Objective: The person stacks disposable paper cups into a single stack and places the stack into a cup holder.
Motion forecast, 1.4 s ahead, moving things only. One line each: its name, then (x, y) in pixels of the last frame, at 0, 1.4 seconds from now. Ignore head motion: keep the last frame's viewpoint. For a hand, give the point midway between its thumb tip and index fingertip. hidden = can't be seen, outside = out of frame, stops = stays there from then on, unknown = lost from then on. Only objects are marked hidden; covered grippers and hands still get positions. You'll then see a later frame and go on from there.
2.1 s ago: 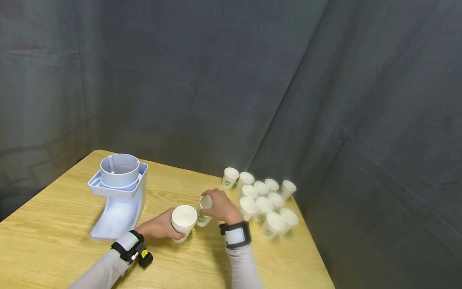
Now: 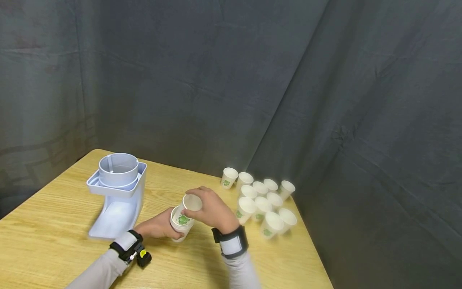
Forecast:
white paper cup with green logo: (188, 210) (181, 215)
right hand: (185, 205) (175, 216)

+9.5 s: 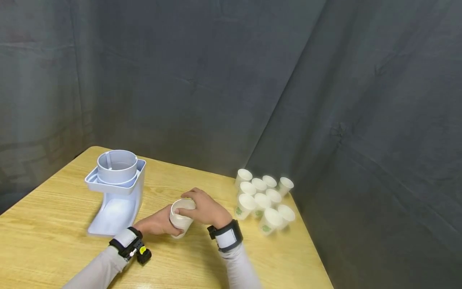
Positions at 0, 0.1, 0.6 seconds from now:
right hand: (180, 206) (187, 201) (224, 189)

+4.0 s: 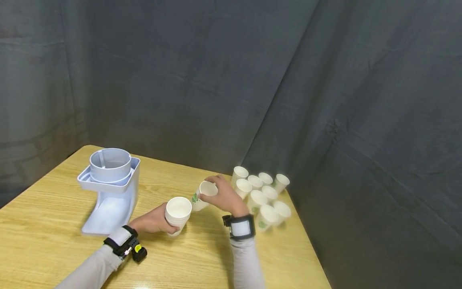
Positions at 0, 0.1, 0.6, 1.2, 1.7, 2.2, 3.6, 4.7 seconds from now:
white paper cup with green logo: (204, 196) (204, 194) (200, 189) (187, 198) (184, 200) (182, 202) (177, 208) hidden
right hand: (203, 190) (204, 187) (202, 182) (189, 191) (182, 194) (177, 200) (171, 210) (224, 178)

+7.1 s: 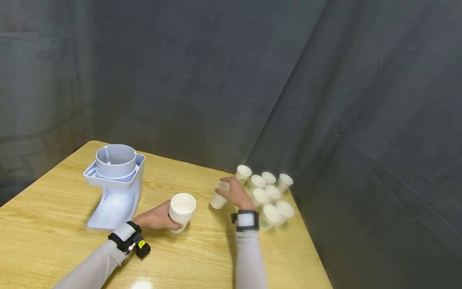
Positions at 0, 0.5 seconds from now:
white paper cup with green logo: (220, 195) (212, 186)
right hand: (220, 186) (216, 177)

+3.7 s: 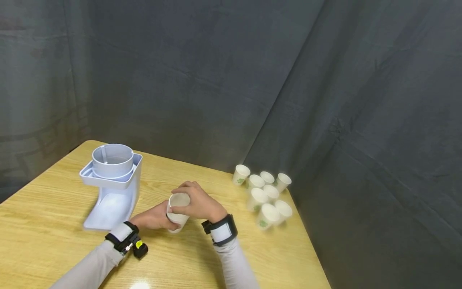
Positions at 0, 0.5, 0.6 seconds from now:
right hand: (170, 202) (199, 181) (204, 178)

